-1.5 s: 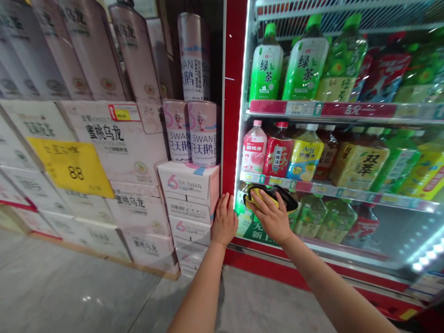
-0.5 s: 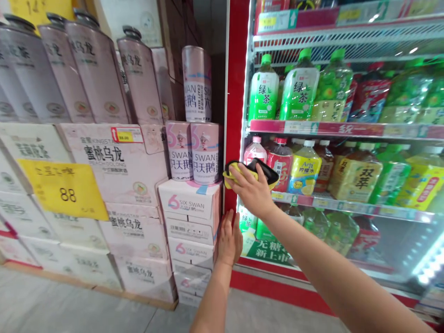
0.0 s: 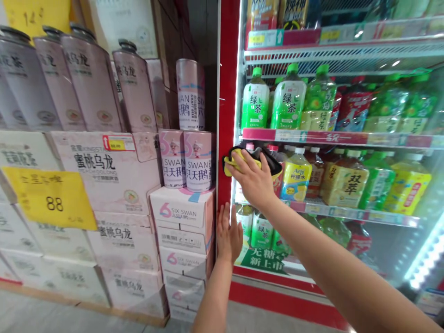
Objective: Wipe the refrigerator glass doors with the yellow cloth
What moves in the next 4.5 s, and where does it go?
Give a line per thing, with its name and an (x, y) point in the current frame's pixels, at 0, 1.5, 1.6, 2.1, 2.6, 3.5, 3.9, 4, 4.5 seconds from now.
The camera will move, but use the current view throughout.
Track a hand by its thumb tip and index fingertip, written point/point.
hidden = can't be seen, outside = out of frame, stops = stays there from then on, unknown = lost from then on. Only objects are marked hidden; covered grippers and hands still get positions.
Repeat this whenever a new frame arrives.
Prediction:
yellow and black cloth: (252, 163) (333, 180) (328, 194) (351, 196) (380, 182) (427, 183) outside outside outside
left hand: (237, 221)/(233, 206) (266, 189)/(272, 166) (270, 188)/(279, 167) (299, 191)/(316, 169) (322, 192)/(339, 170) (363, 197)/(387, 176) (381, 200)/(408, 179) (390, 201)/(419, 180) (416, 198)/outside
right hand: (239, 177)/(227, 168) (313, 192)/(304, 174) (311, 200)/(300, 185) (334, 201)/(324, 184) (357, 192)/(353, 175) (403, 195)/(395, 176) outside outside outside

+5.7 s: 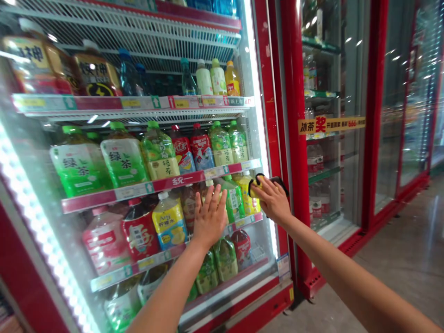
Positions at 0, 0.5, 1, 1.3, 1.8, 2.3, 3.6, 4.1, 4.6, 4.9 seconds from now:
yellow and black cloth: (267, 190) (249, 192) (218, 192) (183, 205) (134, 220) (56, 203) (62, 156) (131, 157) (197, 155) (201, 138)
left hand: (224, 211)/(227, 190) (194, 217)/(192, 195) (151, 230)/(143, 207) (122, 240)/(111, 216) (53, 270)/(37, 242) (35, 288)/(20, 258) (47, 253)/(31, 225) (87, 223)/(65, 194) (146, 187)/(137, 160) (161, 174)/(153, 145)
right hand: (261, 197)/(249, 184) (237, 196)/(229, 187) (206, 198)/(198, 192) (166, 221)/(148, 217) (112, 237)/(90, 234) (12, 233)/outside (39, 176)/(9, 165) (113, 169)/(90, 152) (185, 163)/(169, 143) (191, 152)/(175, 140)

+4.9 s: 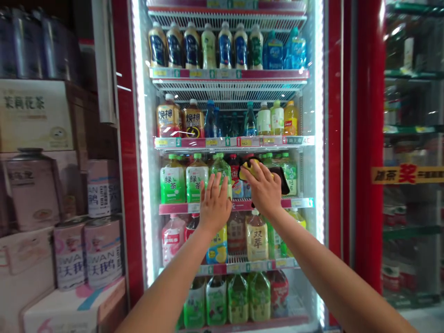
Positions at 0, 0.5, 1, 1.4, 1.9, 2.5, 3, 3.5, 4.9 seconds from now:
yellow and black cloth: (264, 174) (295, 181) (317, 189) (331, 178) (338, 173) (336, 143) (307, 140) (273, 144) (204, 141)
left hand: (227, 199)/(228, 177) (249, 195)/(250, 175) (274, 197)/(277, 175) (286, 198)/(290, 177) (298, 193)/(304, 171) (282, 177)/(284, 158) (246, 177)/(247, 157) (221, 183)/(225, 163) (198, 191)/(207, 174)
right hand: (253, 185)/(242, 173) (282, 187)/(273, 174) (307, 191)/(296, 179) (321, 180)/(313, 166) (330, 175)/(319, 162) (323, 146)/(314, 140) (297, 148)/(288, 140) (265, 154)/(254, 145) (200, 150)/(191, 146)

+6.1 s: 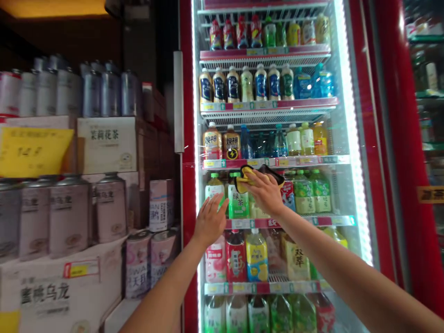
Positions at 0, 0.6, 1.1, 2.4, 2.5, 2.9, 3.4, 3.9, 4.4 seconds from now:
yellow and black cloth: (258, 179) (227, 172) (204, 162) (208, 158) (204, 143) (222, 157) (253, 144) (268, 135) (301, 140)
left hand: (222, 215)/(229, 200) (205, 219)/(207, 200) (197, 226)/(200, 206) (193, 194)/(189, 176) (194, 189)/(191, 171) (204, 186)/(200, 168) (223, 180)/(222, 162) (240, 178)/(241, 157) (264, 174)/(264, 156)
right hand: (246, 188)/(237, 182) (218, 183)/(210, 171) (188, 172)/(181, 167) (195, 164)/(185, 161) (195, 152)/(187, 149) (216, 163)/(204, 156) (247, 154)/(234, 144) (260, 145)/(250, 133) (291, 152)/(280, 139)

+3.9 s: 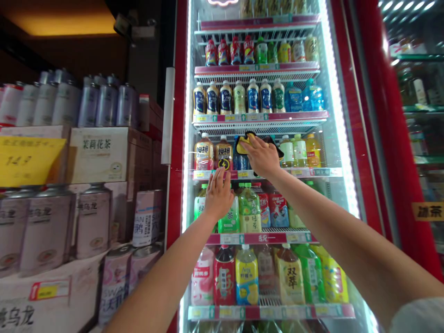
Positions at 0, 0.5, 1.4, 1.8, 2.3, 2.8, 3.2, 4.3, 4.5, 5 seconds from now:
yellow and black cloth: (258, 148) (292, 153) (342, 154) (352, 151) (360, 138) (333, 143) (317, 159) (230, 159) (203, 148) (196, 146)
left hand: (230, 190)/(230, 170) (255, 187)/(255, 168) (293, 181)/(297, 164) (308, 179)/(313, 164) (301, 175)/(303, 160) (276, 173)/(276, 159) (249, 182)/(251, 167) (199, 208)/(191, 183) (197, 208)/(188, 184) (189, 208)/(183, 187)
right hand: (250, 157)/(241, 145) (282, 165)/(271, 151) (337, 163)/(329, 147) (349, 157)/(338, 145) (349, 140)/(346, 128) (321, 145)/(312, 139) (304, 166)/(293, 160) (219, 162)/(211, 160) (193, 156)/(184, 152) (184, 155)/(177, 156)

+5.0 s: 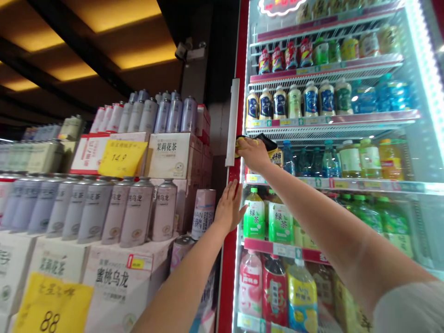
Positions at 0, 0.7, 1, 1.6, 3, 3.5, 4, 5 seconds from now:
yellow and black cloth: (255, 145) (257, 148) (253, 147) (252, 120) (325, 124) (376, 122) (425, 123) outside
left hand: (246, 205)/(242, 184) (252, 198)/(246, 178) (249, 194)/(249, 174) (250, 193)/(248, 172) (271, 146)/(280, 121) (299, 151)/(301, 119) (331, 149)/(333, 112) (384, 148)/(398, 111)
right hand: (244, 154)/(236, 155) (246, 152)/(239, 153) (240, 152)/(233, 156) (246, 134)/(235, 131) (317, 136)/(302, 127) (367, 136)/(348, 124) (419, 139)/(390, 125) outside/(442, 118)

